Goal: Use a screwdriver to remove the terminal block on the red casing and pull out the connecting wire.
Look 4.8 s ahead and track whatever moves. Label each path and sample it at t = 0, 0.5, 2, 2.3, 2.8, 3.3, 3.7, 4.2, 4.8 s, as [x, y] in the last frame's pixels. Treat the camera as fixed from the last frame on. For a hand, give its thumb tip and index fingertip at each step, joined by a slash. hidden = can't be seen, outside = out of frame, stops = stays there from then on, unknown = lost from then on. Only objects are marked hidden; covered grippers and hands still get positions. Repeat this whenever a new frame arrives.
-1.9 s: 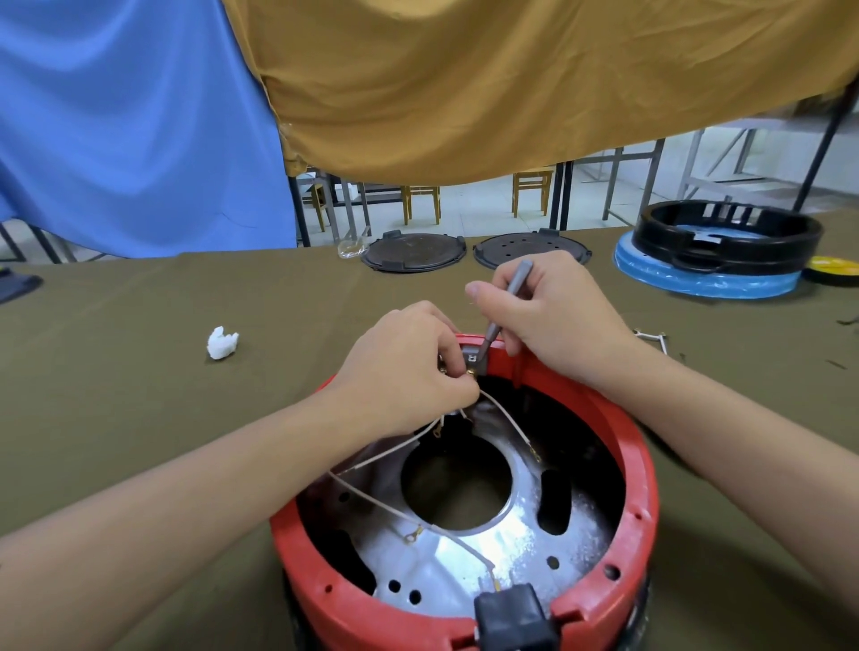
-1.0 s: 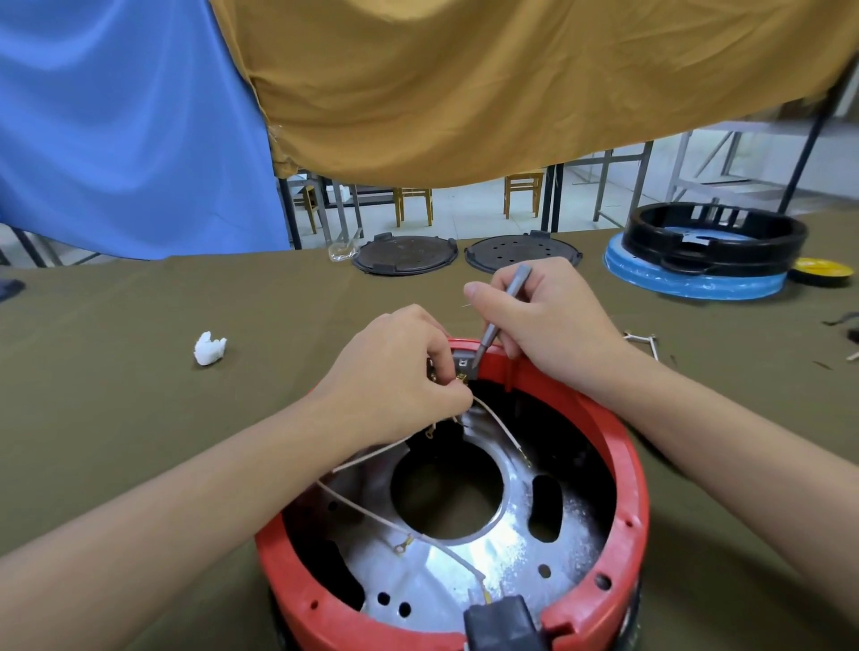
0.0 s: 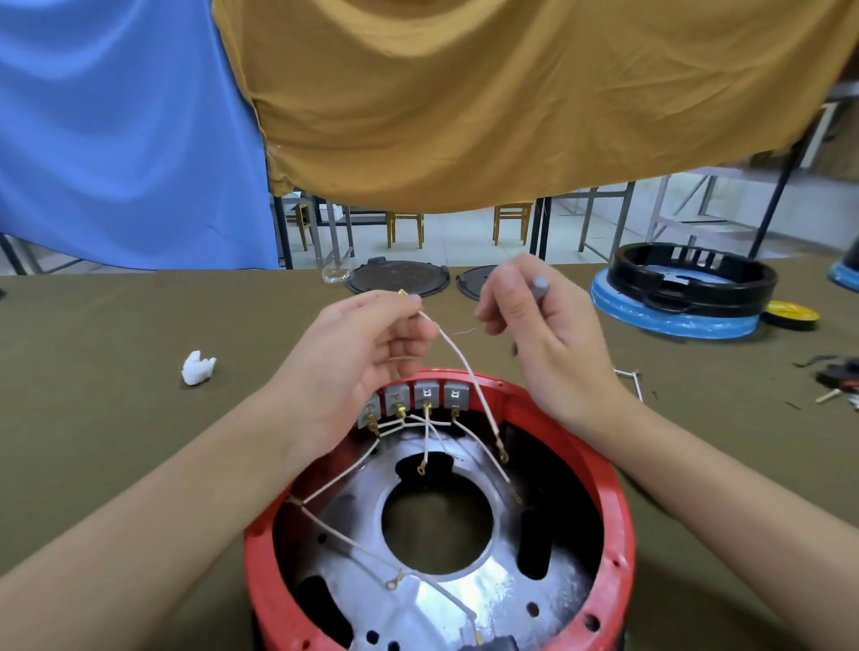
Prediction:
small gray screwdriver: [536, 293] [504, 309] [483, 312] [491, 335] [485, 352] [486, 353] [499, 354] stops
round red casing: [439, 540] [439, 540] [439, 517] stops
white wire with brass terminals: [470, 369] [509, 369] [644, 418] hidden hidden hidden hidden hidden hidden
short white wire with brass terminals: [427, 440] [427, 440] [427, 440] [445, 435] [456, 436] [446, 439] [445, 439] [443, 444] [439, 446]
left hand: [420, 302]/[422, 315] [438, 317]/[444, 326] [398, 378]/[429, 361] [468, 402]/[455, 401] [470, 399]/[461, 406] [463, 396]/[456, 405] [465, 396]/[456, 408] stops
right hand: [501, 266]/[486, 314] [446, 309]/[443, 311] [472, 266]/[466, 315] [474, 303]/[488, 338] [464, 324]/[485, 357] [465, 331]/[483, 361] [476, 334]/[490, 363] [477, 335]/[486, 365] [482, 322]/[492, 355]

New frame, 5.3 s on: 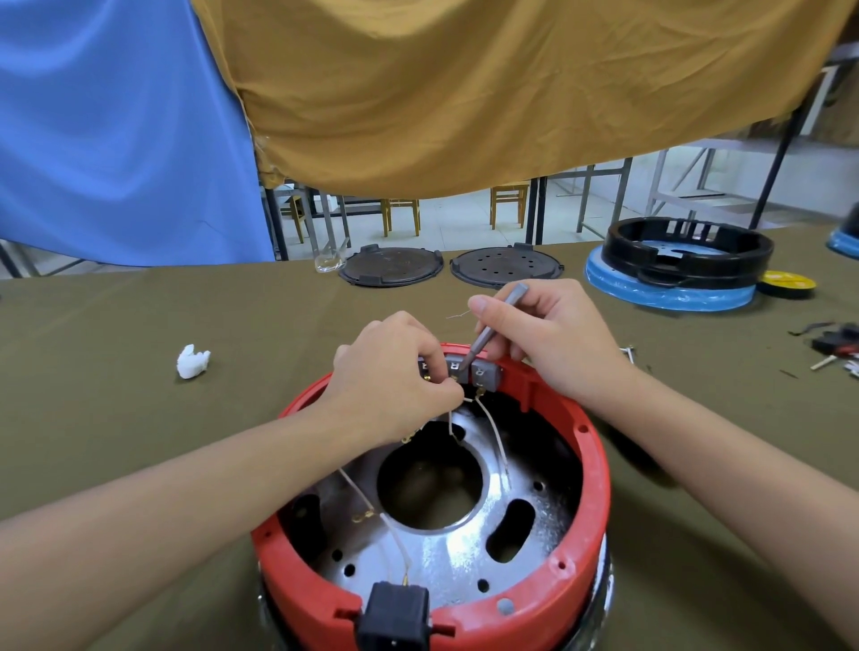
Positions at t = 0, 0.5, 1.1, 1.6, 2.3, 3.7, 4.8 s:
small gray screwdriver: [489, 330] [491, 330] [492, 329] [488, 333] [491, 331] [516, 278] [609, 296]
short white wire with brass terminals: [416, 432] [418, 429] hidden hidden hidden [419, 369] [604, 355]
left hand: [455, 381]/[445, 392] [457, 383]/[444, 391] [457, 380]/[443, 388] [456, 380]/[442, 387] [455, 382]/[444, 387] [454, 332]/[448, 343] [388, 368]/[410, 348]
right hand: [473, 298]/[480, 332] [472, 299]/[481, 334] [475, 296]/[483, 331] [469, 302]/[484, 339] [474, 300]/[482, 334] [494, 274]/[491, 291] [584, 325]/[603, 301]

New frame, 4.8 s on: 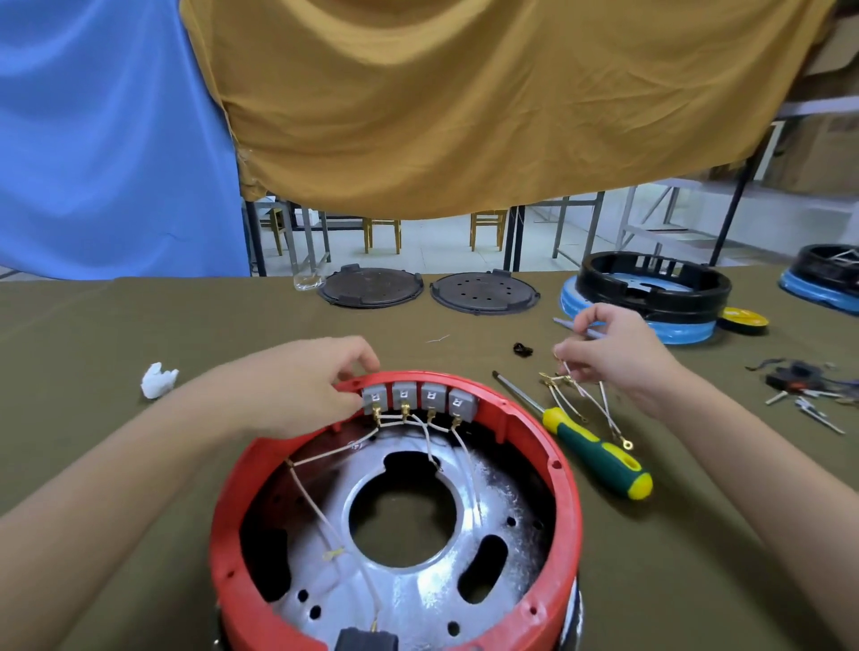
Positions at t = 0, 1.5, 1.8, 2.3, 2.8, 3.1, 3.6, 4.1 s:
small gray screwdriver: [582, 329] [447, 364] [444, 371] [440, 380] stops
round red casing: [397, 529] [408, 549] [403, 557] [403, 561] [407, 563] stops
left hand: [366, 395]/[388, 375] [388, 407]/[399, 383] [400, 437]/[392, 429] [400, 439]/[386, 423] [410, 441]/[404, 391] [413, 440]/[406, 388] [412, 437]/[404, 390] [409, 441]/[398, 393]
right hand: [558, 356]/[576, 334] [432, 362]/[438, 373] [424, 371]/[432, 385] [420, 378]/[423, 391] [415, 385]/[418, 397] [419, 364]/[426, 382] [414, 375]/[420, 392] [417, 371]/[423, 389]

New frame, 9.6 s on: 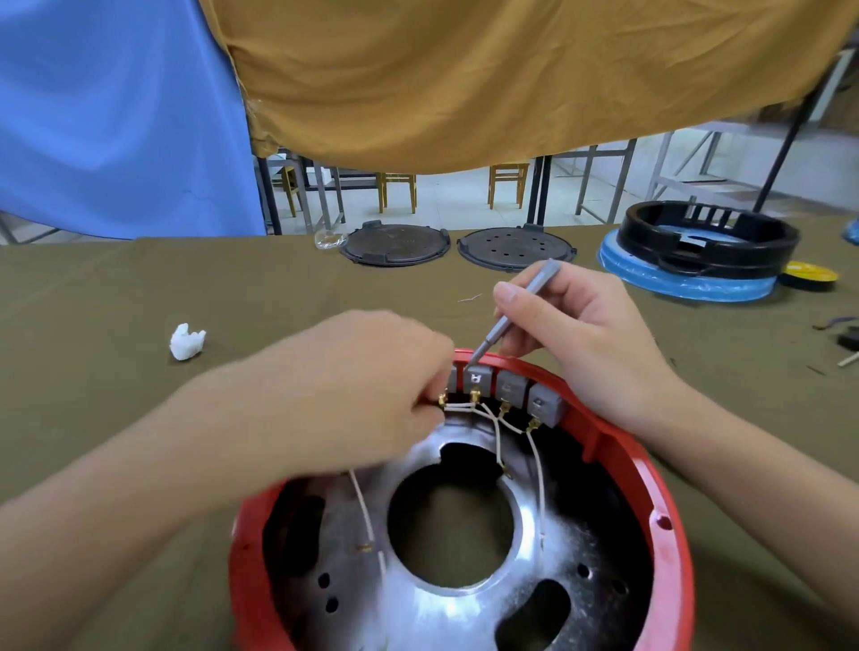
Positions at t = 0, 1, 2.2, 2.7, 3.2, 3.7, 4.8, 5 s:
round red casing: [460, 529] [454, 509] stops
white jumper wire with three brass terminals: [493, 419] [485, 395] [481, 400] [483, 399] [479, 402] [478, 400] [472, 404] [473, 406]
left hand: [454, 414]/[443, 393] [463, 387]/[467, 388] stops
right hand: [497, 291]/[500, 316] [483, 326]/[496, 343] [491, 303]/[502, 328] [477, 322]/[490, 341] [489, 296]/[500, 323] [486, 301]/[497, 327] [493, 294]/[501, 325] [487, 298]/[498, 329]

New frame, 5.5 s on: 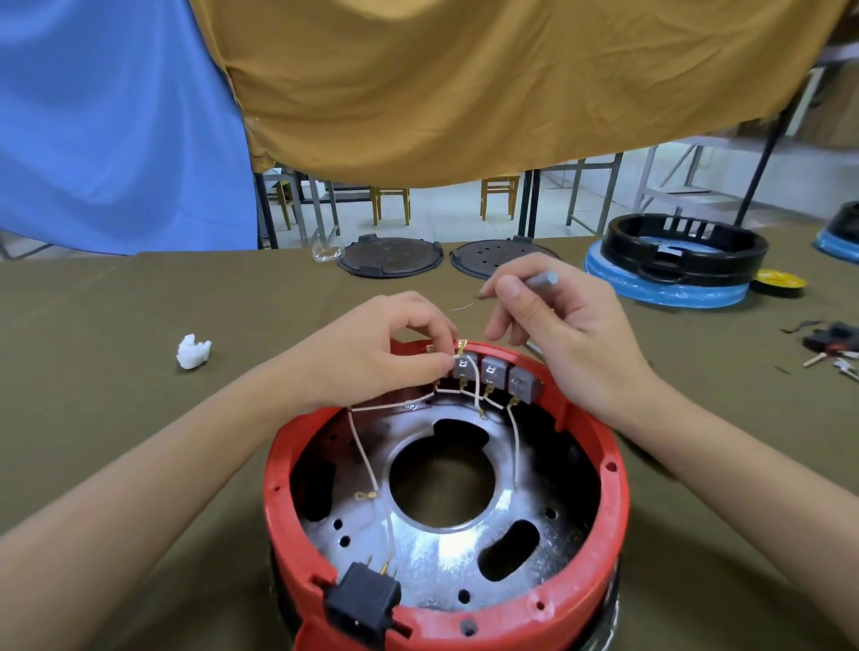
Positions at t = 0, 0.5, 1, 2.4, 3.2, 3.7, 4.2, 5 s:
small gray screwdriver: [523, 286] [507, 297] [563, 287] [504, 321] [503, 337] [512, 334] [513, 345] [504, 342]
round red casing: [446, 499] [446, 499] [445, 495] [482, 498] stops
white jumper wire with three brass terminals: [474, 366] [485, 350] [551, 310] hidden hidden hidden hidden hidden
left hand: [457, 361]/[454, 363] [463, 335]/[466, 330] [447, 358]/[461, 339] [436, 358]/[437, 343] [452, 405]/[447, 407] [458, 404]/[453, 405] [458, 405]/[465, 406] [459, 406]/[466, 405]
right hand: [498, 280]/[485, 294] [474, 329]/[489, 310] [549, 302]/[557, 290] [487, 294]/[492, 328] [479, 316]/[493, 344] [476, 337]/[486, 355] [478, 359]/[484, 362] [468, 351]/[481, 363]

